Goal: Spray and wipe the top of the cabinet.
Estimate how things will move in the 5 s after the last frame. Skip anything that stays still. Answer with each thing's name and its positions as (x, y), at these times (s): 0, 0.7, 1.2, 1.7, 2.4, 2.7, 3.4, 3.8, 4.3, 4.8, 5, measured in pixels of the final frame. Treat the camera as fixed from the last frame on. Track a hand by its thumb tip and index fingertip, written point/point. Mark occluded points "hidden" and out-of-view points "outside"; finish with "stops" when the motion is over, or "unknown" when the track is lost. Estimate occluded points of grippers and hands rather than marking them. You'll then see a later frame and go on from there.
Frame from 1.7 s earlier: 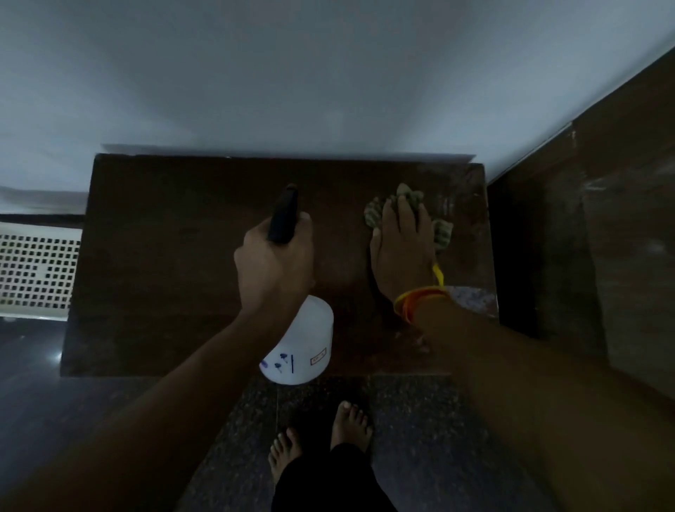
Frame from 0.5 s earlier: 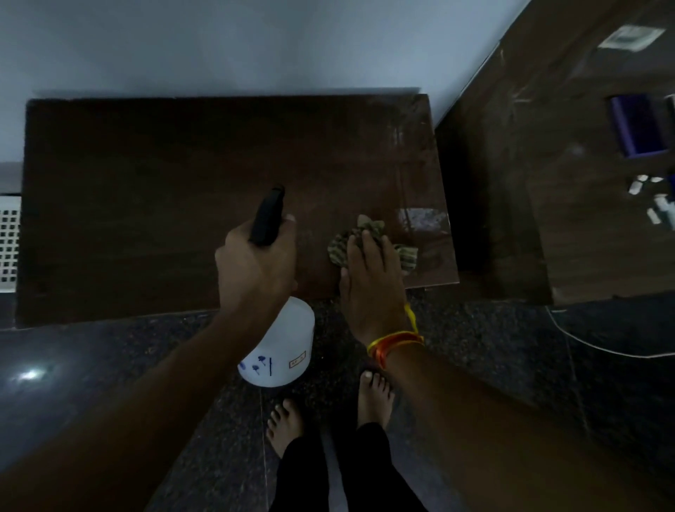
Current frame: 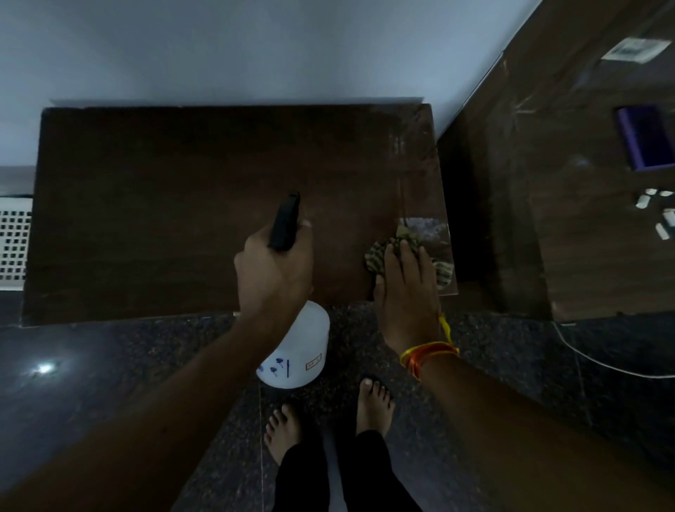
white spray bottle with black trigger: (291, 306) (339, 306) (354, 302) (360, 278) (343, 245) (334, 233) (332, 236) (330, 287) (286, 397) (297, 449) (312, 458)
checked cleaning cloth: (407, 260) (427, 244) (422, 237) (416, 192) (413, 143) (409, 116) (410, 114) (421, 196) (403, 275) (416, 280) (429, 274)
left hand: (306, 215)/(307, 244) (354, 218)/(355, 247) (364, 217)/(366, 244) (368, 197)/(368, 221) (348, 162)/(350, 184) (338, 151)/(340, 172) (338, 155)/(342, 172) (340, 201)/(343, 222) (304, 300)/(304, 339) (314, 353)/(315, 375) (328, 364)/(326, 398)
right hand: (380, 276)/(391, 254) (415, 265)/(423, 244) (410, 257)/(417, 233) (403, 215)/(409, 193) (399, 160)/(407, 141) (394, 131)/(404, 116) (399, 130)/(406, 120) (409, 218)/(417, 199) (371, 290)/(386, 264) (395, 302)/(402, 281) (414, 299)/(422, 273)

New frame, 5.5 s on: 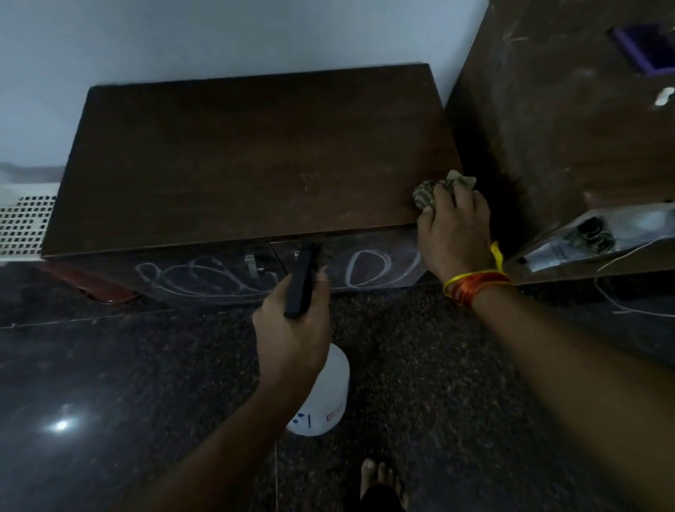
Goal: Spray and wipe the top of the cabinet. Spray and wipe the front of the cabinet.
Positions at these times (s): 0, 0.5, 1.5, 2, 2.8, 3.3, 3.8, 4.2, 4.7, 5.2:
white spray bottle with black trigger: (313, 356) (290, 370) (205, 392) (165, 394) (124, 425) (158, 417) (172, 414) (171, 397) (160, 396) (154, 403)
checked cleaning cloth: (444, 193) (393, 190) (256, 269) (253, 308) (259, 315) (268, 309) (247, 304) (214, 256) (164, 261) (141, 259)
left hand: (325, 268)/(325, 298) (293, 314)/(297, 327) (191, 345)/(198, 367) (206, 369)/(201, 360) (169, 383)/(159, 379) (205, 393)/(201, 378) (203, 384)/(196, 388) (175, 359)/(181, 370) (160, 358)/(165, 359) (153, 365)/(159, 372)
right hand: (428, 210)/(439, 196) (368, 192)/(376, 172) (253, 285)/(256, 256) (246, 318)/(252, 293) (252, 322)/(263, 302) (265, 317)/(277, 297) (249, 306)/(261, 277) (215, 272)/(217, 254) (179, 284)/(155, 260) (166, 279)/(140, 252)

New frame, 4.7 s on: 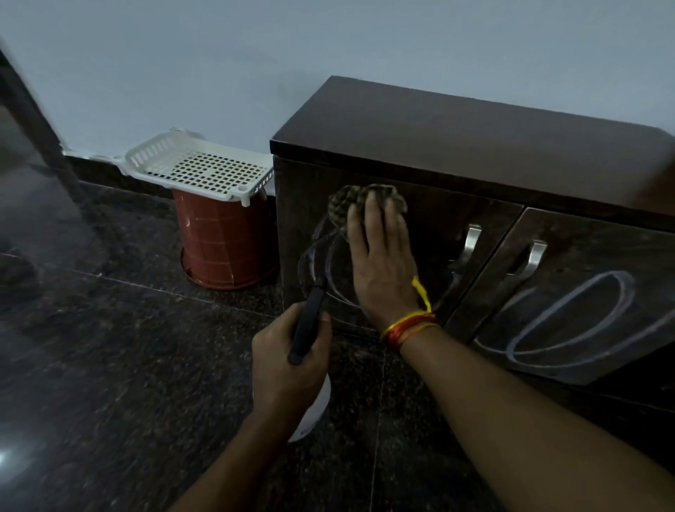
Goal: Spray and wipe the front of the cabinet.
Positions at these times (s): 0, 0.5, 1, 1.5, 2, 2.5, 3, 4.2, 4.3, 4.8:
white spray bottle with black trigger: (303, 372) (296, 376) (277, 361) (273, 364) (259, 375) (288, 374) (256, 386) (350, 399) (353, 400) (367, 394)
checked cleaning cloth: (366, 207) (356, 187) (337, 178) (371, 185) (279, 163) (413, 190) (279, 158) (500, 221) (495, 220) (490, 222)
left hand: (326, 313)/(329, 319) (321, 315)/(320, 332) (292, 297)/(293, 315) (292, 297)/(293, 312) (277, 308)/(279, 321) (304, 305)/(313, 320) (282, 317)/(296, 320) (377, 329)/(398, 327) (380, 330)/(397, 333) (390, 326)/(412, 327)
right hand: (365, 242)/(356, 203) (368, 222)/(358, 181) (349, 211)/(335, 168) (386, 216)/(375, 174) (302, 193)/(276, 155) (415, 226)/(408, 179) (292, 191)/(267, 152) (498, 237)/(504, 212) (496, 235)/(503, 213) (493, 231)/(512, 213)

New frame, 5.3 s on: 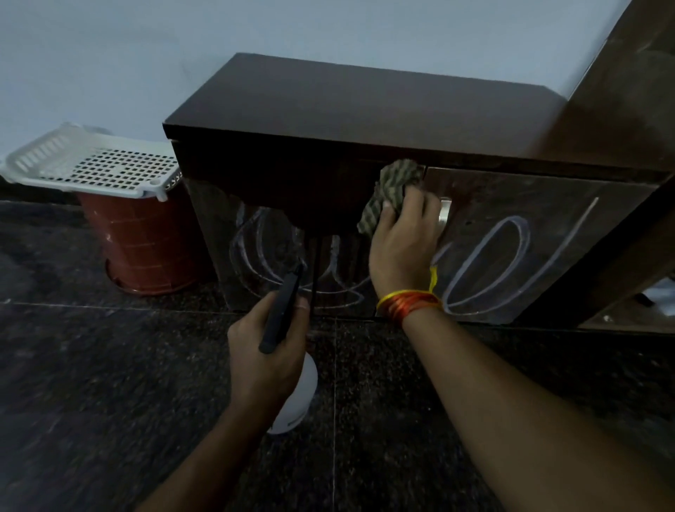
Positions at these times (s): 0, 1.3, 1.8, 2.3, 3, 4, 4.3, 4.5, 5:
white spray bottle with black trigger: (286, 361) (291, 350) (276, 357) (283, 357) (282, 358) (270, 363) (276, 365) (275, 366) (266, 353)
checked cleaning cloth: (391, 195) (380, 221) (380, 219) (377, 222) (360, 272) (341, 298) (339, 306) (339, 309) (334, 244)
left hand: (306, 294)/(315, 305) (305, 285)/(311, 304) (295, 287)/(304, 300) (304, 292)/(311, 302) (298, 296)/(304, 304) (266, 305)/(276, 329) (275, 308)/(282, 334) (274, 308)/(283, 331) (262, 293)/(267, 320)
right hand: (390, 204)/(402, 193) (377, 213)/(400, 209) (372, 210)/(399, 200) (361, 234)/(400, 209) (370, 277)/(381, 264) (357, 305)/(357, 301) (358, 313)/(357, 310) (353, 314)/(356, 313) (333, 244)/(353, 223)

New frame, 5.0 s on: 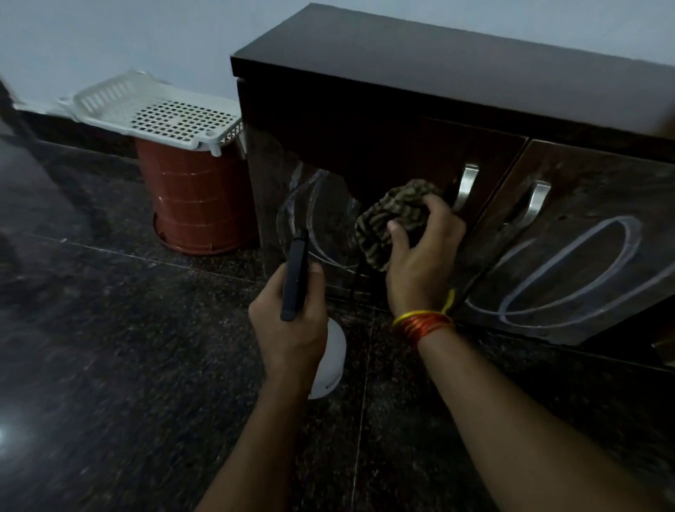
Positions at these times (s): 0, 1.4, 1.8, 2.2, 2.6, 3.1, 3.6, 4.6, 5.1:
white spray bottle with black trigger: (311, 328) (268, 321) (285, 321) (314, 322) (290, 324) (255, 325) (218, 299) (224, 303) (212, 303)
checked cleaning cloth: (397, 221) (363, 290) (371, 301) (380, 247) (351, 204) (345, 255) (308, 202) (301, 220) (286, 166)
left hand: (314, 261)/(317, 292) (260, 254)/(268, 280) (280, 257)/(286, 281) (309, 256)/(316, 282) (290, 258)/(293, 287) (258, 259)/(262, 284) (220, 231)/(230, 253) (225, 237)/(226, 263) (211, 234)/(217, 259)
right hand: (396, 221)/(422, 199) (385, 308)/(379, 295) (398, 313)/(392, 301) (399, 266)/(378, 247) (364, 232)/(346, 204) (368, 277)/(345, 256) (332, 233)/(304, 204) (327, 248)/(298, 221) (307, 202)/(277, 162)

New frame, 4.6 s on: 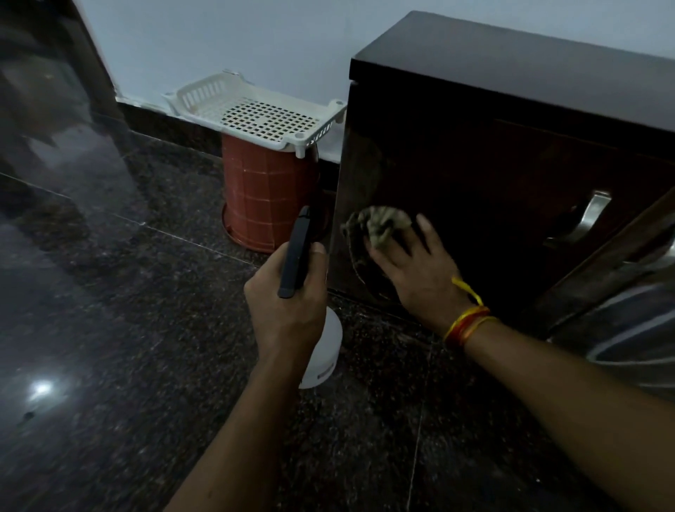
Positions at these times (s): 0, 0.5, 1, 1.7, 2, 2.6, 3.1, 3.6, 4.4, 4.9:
white spray bottle with black trigger: (307, 311) (297, 310) (281, 300) (280, 308) (274, 310) (274, 301) (294, 302) (282, 303) (379, 303) (444, 307)
checked cleaning cloth: (377, 231) (376, 175) (362, 149) (350, 219) (339, 272) (330, 287) (388, 311) (335, 284) (522, 183) (605, 193)
left hand: (315, 243)/(313, 270) (302, 238)/(307, 266) (290, 231)/(287, 257) (291, 244)/(289, 268) (285, 245)/(280, 273) (283, 237)/(282, 263) (312, 236)/(304, 262) (296, 235)/(293, 262) (398, 225)/(401, 250) (474, 230)/(472, 251)
right hand: (399, 264)/(374, 233) (391, 214)/(368, 171) (377, 193)/(354, 144) (362, 254)/(347, 222) (358, 301)/(337, 278) (348, 316)/(327, 294) (424, 341)/(407, 327) (351, 308)/(331, 287) (539, 228)/(525, 171) (586, 227)/(646, 178)

